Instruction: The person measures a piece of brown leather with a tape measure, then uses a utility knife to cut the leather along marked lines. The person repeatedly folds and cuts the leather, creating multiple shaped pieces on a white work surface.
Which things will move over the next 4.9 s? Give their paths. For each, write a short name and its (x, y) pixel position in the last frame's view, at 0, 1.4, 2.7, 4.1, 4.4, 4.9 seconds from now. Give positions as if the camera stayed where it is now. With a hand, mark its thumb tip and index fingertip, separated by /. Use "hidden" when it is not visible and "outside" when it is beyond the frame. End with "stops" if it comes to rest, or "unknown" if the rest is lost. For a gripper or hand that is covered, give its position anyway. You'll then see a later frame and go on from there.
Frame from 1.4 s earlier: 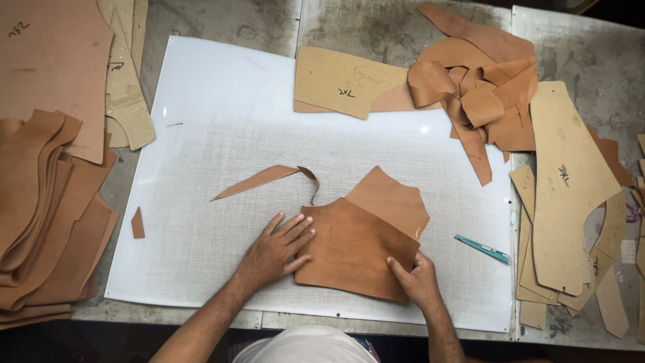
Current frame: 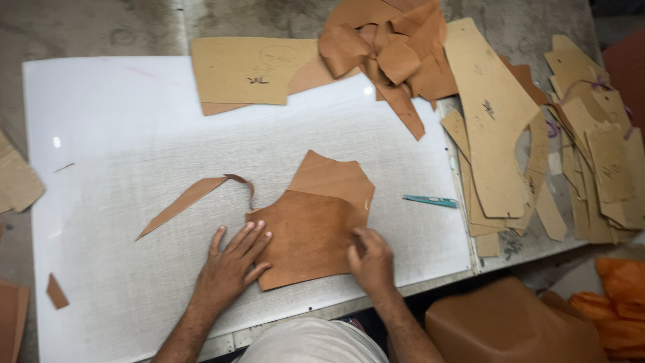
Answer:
large brown leather panel: (307, 239) (347, 163) (251, 193) (188, 180) (183, 179) (163, 186)
teal utility knife: (431, 201) (431, 201) (431, 201) (346, 133) (212, 129) (154, 126)
left hand: (271, 270)/(269, 235) (311, 201)/(301, 155) (205, 239)/(198, 190) (233, 212)/(228, 169) (231, 213)/(221, 167) (210, 216)/(197, 174)
right hand: (349, 245)/(352, 231) (401, 178)/(405, 168) (319, 207)/(327, 203) (347, 140)/(348, 128) (217, 137)/(206, 116) (159, 131)/(146, 122)

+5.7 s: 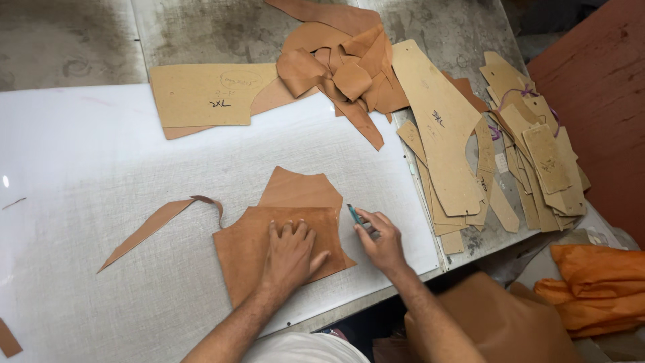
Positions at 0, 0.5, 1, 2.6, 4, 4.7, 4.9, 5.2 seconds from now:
large brown leather panel: (282, 247) (289, 233) (296, 232) (251, 250) outside outside outside outside
teal utility knife: (359, 219) (348, 216) (362, 287) (342, 278) (146, 316) (137, 322) (139, 308) (162, 325)
left hand: (326, 256)/(309, 230) (332, 241)/(340, 201) (339, 241)/(344, 203) (192, 293)/(202, 269) (120, 359)/(108, 340) outside/(93, 344) (101, 361)/(91, 334) outside/(96, 346)
right hand: (356, 227)/(353, 212) (345, 218)/(346, 205) (361, 281)/(361, 267) (332, 280)/(323, 272) (133, 333)/(118, 315) (120, 341)/(107, 328) (128, 328)/(116, 315) (152, 335)/(140, 326)

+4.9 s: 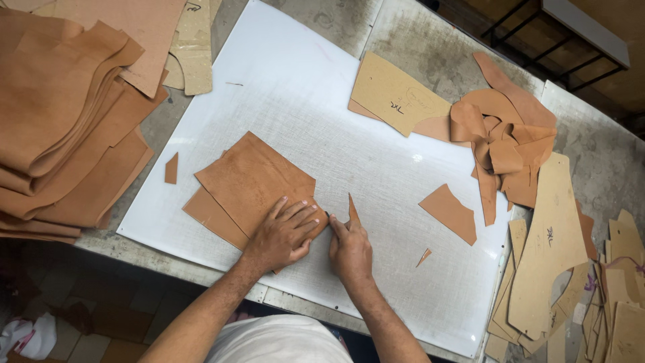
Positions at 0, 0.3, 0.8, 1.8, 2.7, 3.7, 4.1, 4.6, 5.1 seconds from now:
large brown leather panel: (254, 195) (253, 206) (270, 236) (269, 252) (324, 256) (283, 278) (207, 257) (215, 243) (220, 239)
teal utility knife: (334, 224) (341, 248) (465, 240) (510, 293) (442, 276) (396, 323) (234, 278) (276, 266) (280, 261)
long curled leather strip: (354, 213) (354, 213) (438, 259) (443, 303) (443, 303) hidden hidden hidden hidden
angular brown leather offcut: (448, 213) (448, 213) (452, 223) (479, 278) (506, 162) stops
left hand: (309, 242)/(316, 220) (308, 252)/(313, 230) (268, 260)/(237, 224) (283, 241)/(297, 227) (235, 205)/(220, 173) (166, 245)/(161, 227) (170, 249)/(168, 248) (160, 227)/(157, 215) (168, 230)/(162, 214)
right hand: (335, 234)/(333, 219) (350, 251)/(345, 239) (454, 243)/(464, 240) (494, 276)/(494, 284) (423, 269)/(427, 262) (379, 305)/(378, 313) (217, 282)/(222, 262) (263, 268)/(276, 250) (264, 262)/(278, 242)

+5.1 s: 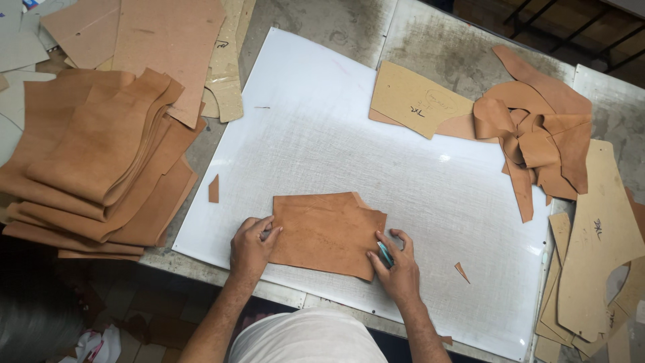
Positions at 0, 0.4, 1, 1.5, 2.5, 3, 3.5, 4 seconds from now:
large brown leather panel: (326, 235) (329, 229) (343, 222) (346, 220) (334, 220) (332, 216) (322, 214) (327, 205)
teal utility knife: (384, 253) (387, 248) (406, 231) (410, 231) (398, 229) (400, 211) (366, 187) (376, 189)
left hand: (279, 229)/(272, 215) (338, 259)/(334, 224) (351, 252)/(348, 218) (356, 252)/(350, 218) (351, 253)/(340, 213) (365, 240)/(357, 201) (359, 234)/(351, 194) (364, 224)/(355, 183)
right hand: (368, 255)/(378, 235) (373, 251)/(382, 232) (393, 236)/(401, 212) (394, 237)/(403, 213) (379, 238)/(390, 211) (388, 219)/(393, 200) (363, 190)/(363, 178) (374, 190)/(372, 182)

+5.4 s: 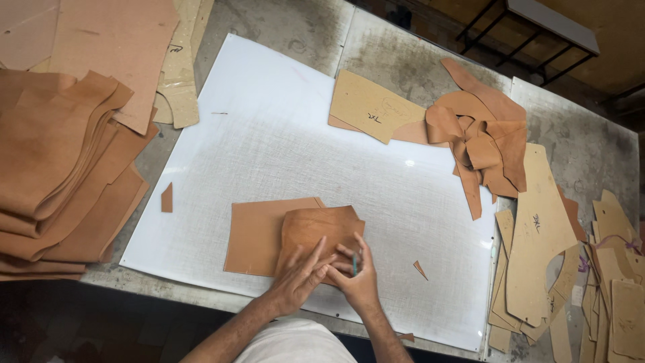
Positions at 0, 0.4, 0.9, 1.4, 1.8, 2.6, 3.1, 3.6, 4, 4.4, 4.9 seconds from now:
large brown leather panel: (297, 240) (328, 257) (412, 264) (451, 276) (465, 290) (444, 270) (436, 273) (419, 272) (360, 259) (325, 250) (352, 255)
teal utility knife: (355, 264) (417, 277) (504, 286) (529, 297) (542, 308) (528, 293) (520, 293) (507, 292) (410, 280) (341, 260) (457, 272)
left hand: (319, 273)/(315, 237) (346, 282)/(338, 244) (410, 294)/(421, 268) (382, 266)/(369, 264) (398, 285)/(383, 260) (372, 254)/(366, 251) (362, 259)/(356, 255) (344, 258)/(338, 251) (295, 243)/(283, 226) (296, 251)/(288, 230) (300, 252)/(295, 247)
right hand: (330, 266)/(355, 234) (403, 268)/(409, 255) (482, 279)/(487, 273) (516, 292)/(520, 285) (530, 303)/(531, 297) (511, 287)/(512, 282) (507, 289)/(509, 282) (492, 289)/(494, 284) (398, 281)/(400, 279) (326, 270)/(337, 245) (436, 266)/(446, 253)

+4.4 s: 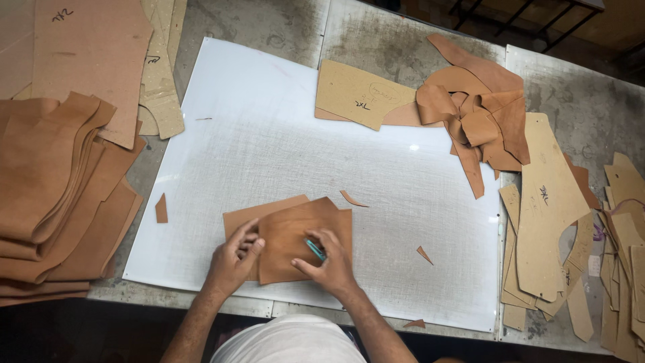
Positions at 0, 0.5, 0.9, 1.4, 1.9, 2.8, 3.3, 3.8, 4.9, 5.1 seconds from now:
large brown leather panel: (297, 240) (328, 243) (319, 241) (285, 249) (250, 237) (260, 246) (266, 235) (269, 242) stops
teal utility knife: (315, 249) (447, 252) (455, 249) (302, 230) (263, 211) (283, 210) (291, 207) (309, 211) (336, 206) (346, 195)
left hand: (263, 243)/(256, 223) (267, 244)/(263, 239) (228, 242)/(215, 245) (253, 219)/(239, 201) (232, 207)/(231, 201) (261, 212)/(260, 212) (267, 200)/(259, 199) (267, 204)/(261, 205) (276, 200)/(269, 201) (271, 200)/(267, 201)
right hand: (299, 261)/(310, 233) (423, 247)/(434, 232) (440, 246)/(454, 239) (304, 237)/(300, 219) (262, 216)/(259, 204) (287, 217)/(280, 210) (295, 213)/(288, 206) (315, 215)/(307, 211) (344, 206)/(334, 204) (347, 197)/(338, 192)

